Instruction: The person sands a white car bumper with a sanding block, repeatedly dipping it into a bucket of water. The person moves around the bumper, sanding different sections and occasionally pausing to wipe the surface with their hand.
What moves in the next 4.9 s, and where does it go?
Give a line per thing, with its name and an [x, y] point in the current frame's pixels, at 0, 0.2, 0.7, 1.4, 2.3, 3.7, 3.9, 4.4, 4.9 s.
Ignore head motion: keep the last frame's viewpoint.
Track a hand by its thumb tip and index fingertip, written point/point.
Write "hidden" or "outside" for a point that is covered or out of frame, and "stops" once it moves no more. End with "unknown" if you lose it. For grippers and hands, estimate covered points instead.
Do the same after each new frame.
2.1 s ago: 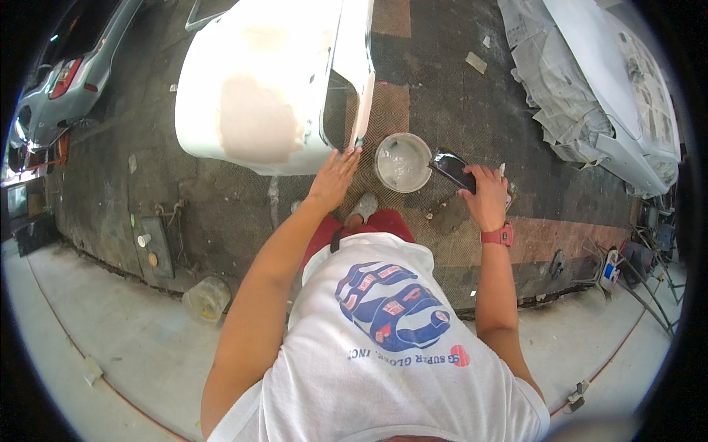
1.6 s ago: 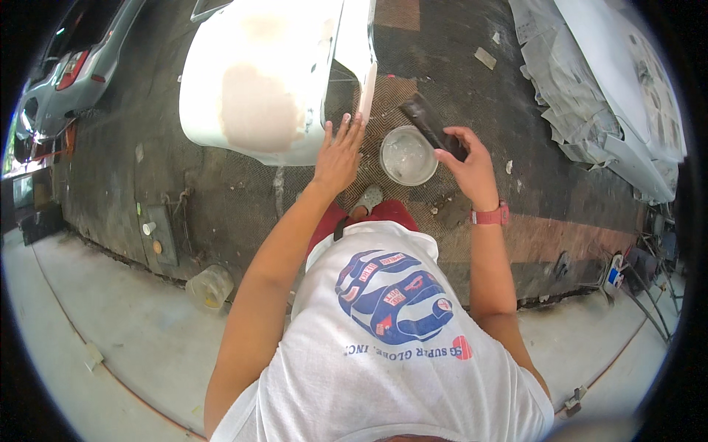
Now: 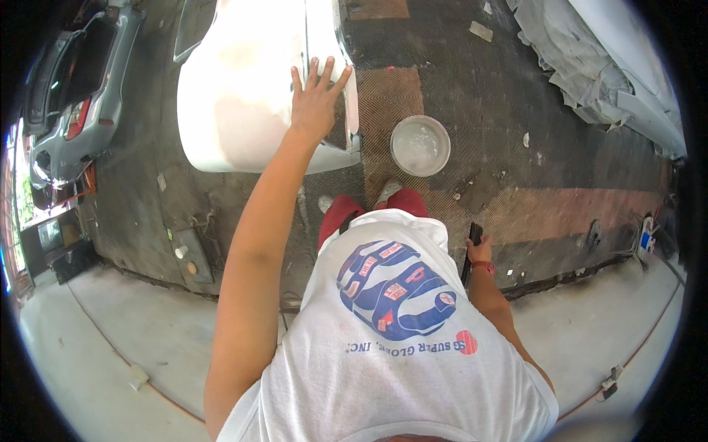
black sanding block: [471, 250] [470, 260] [480, 221] [464, 216] [361, 134] [359, 117] [367, 67] [363, 109] [364, 139]
left hand: [318, 101]/[349, 68] [319, 113]/[349, 79] [322, 139]/[349, 101] [326, 147]/[331, 131] [330, 148]/[328, 135] [326, 145]/[326, 142] [326, 141]/[326, 139] [329, 143]/[327, 138] [334, 144]/[330, 136]
right hand: [465, 237]/[482, 234] [465, 247]/[480, 247] [478, 204]/[490, 204] [455, 209]/[474, 205] [348, 145]/[357, 128] [352, 127]/[363, 104] [359, 84]/[372, 61] [356, 117]/[369, 94] [362, 144]/[356, 122]

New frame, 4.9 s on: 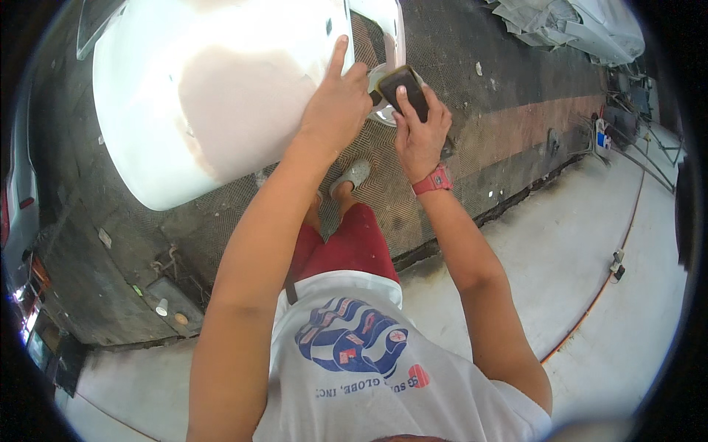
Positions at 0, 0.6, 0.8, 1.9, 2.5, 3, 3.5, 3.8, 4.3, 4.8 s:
black sanding block: [406, 97] [445, 153] [468, 224] [509, 202] [514, 179] [516, 189] [517, 77] outside [417, 35] [359, 113]
left hand: [355, 110]/[346, 100] [360, 111]/[358, 88] [380, 93]/[385, 48] [378, 51]/[362, 56] [375, 34]/[356, 38] [380, 23]/[370, 51] [368, 51]/[359, 59] [371, 79]/[357, 79] [398, 93]/[381, 98] [375, 84]/[318, 106]
right hand: [398, 103]/[396, 76] [437, 159]/[432, 138] [463, 230]/[471, 210] [503, 199]/[514, 182] [509, 184]/[520, 167] [508, 197]/[516, 177] [511, 77]/[509, 58] outside [442, 41]/[408, 27] [435, 108]/[382, 69]

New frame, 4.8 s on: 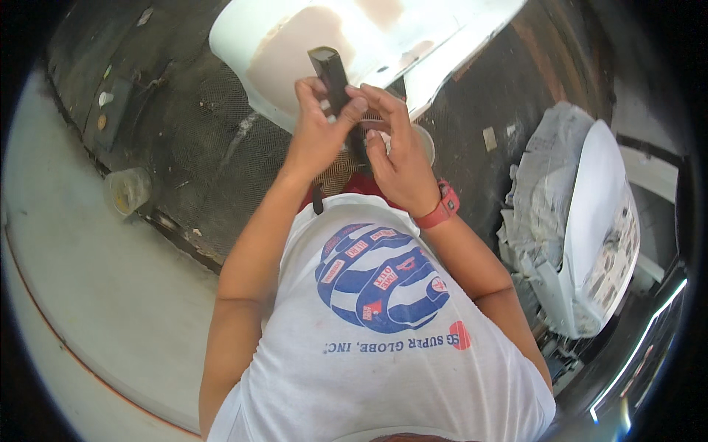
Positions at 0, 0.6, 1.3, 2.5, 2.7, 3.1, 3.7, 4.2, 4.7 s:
black sanding block: [338, 99] [354, 142] [362, 143] [371, 137] [379, 132] [360, 152] [372, 162] [362, 169] [367, 150]
left hand: [360, 97]/[329, 88] [372, 138]/[361, 119] [366, 146]/[367, 123] [382, 142]/[379, 119] [384, 137]/[379, 118] [376, 130]/[362, 124] [386, 118]/[369, 110] [381, 128]/[363, 116] [388, 116]/[369, 112]
right hand: [370, 131]/[366, 84] [428, 119]/[433, 111] [416, 100]/[417, 95] [418, 100]/[419, 100] [416, 102]/[417, 102] [415, 99]/[420, 98] [413, 97]/[419, 92] stops

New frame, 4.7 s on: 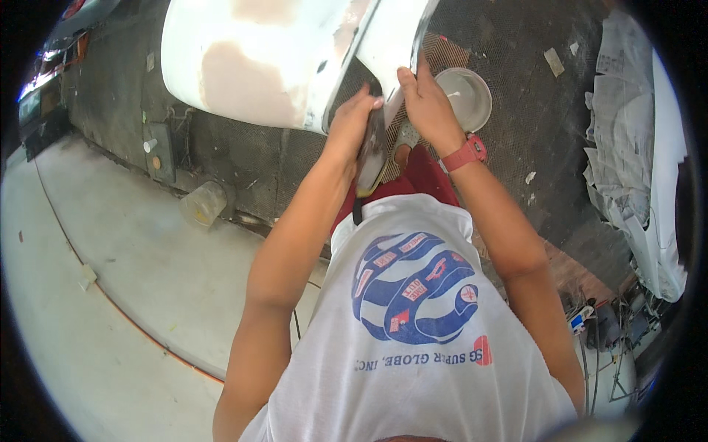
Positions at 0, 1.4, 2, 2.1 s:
black sanding block: [372, 146] [352, 170] [359, 167] [358, 173]
left hand: [378, 102]/[368, 93] [369, 127]/[355, 103] [372, 130]/[358, 108] [370, 135]/[354, 111]

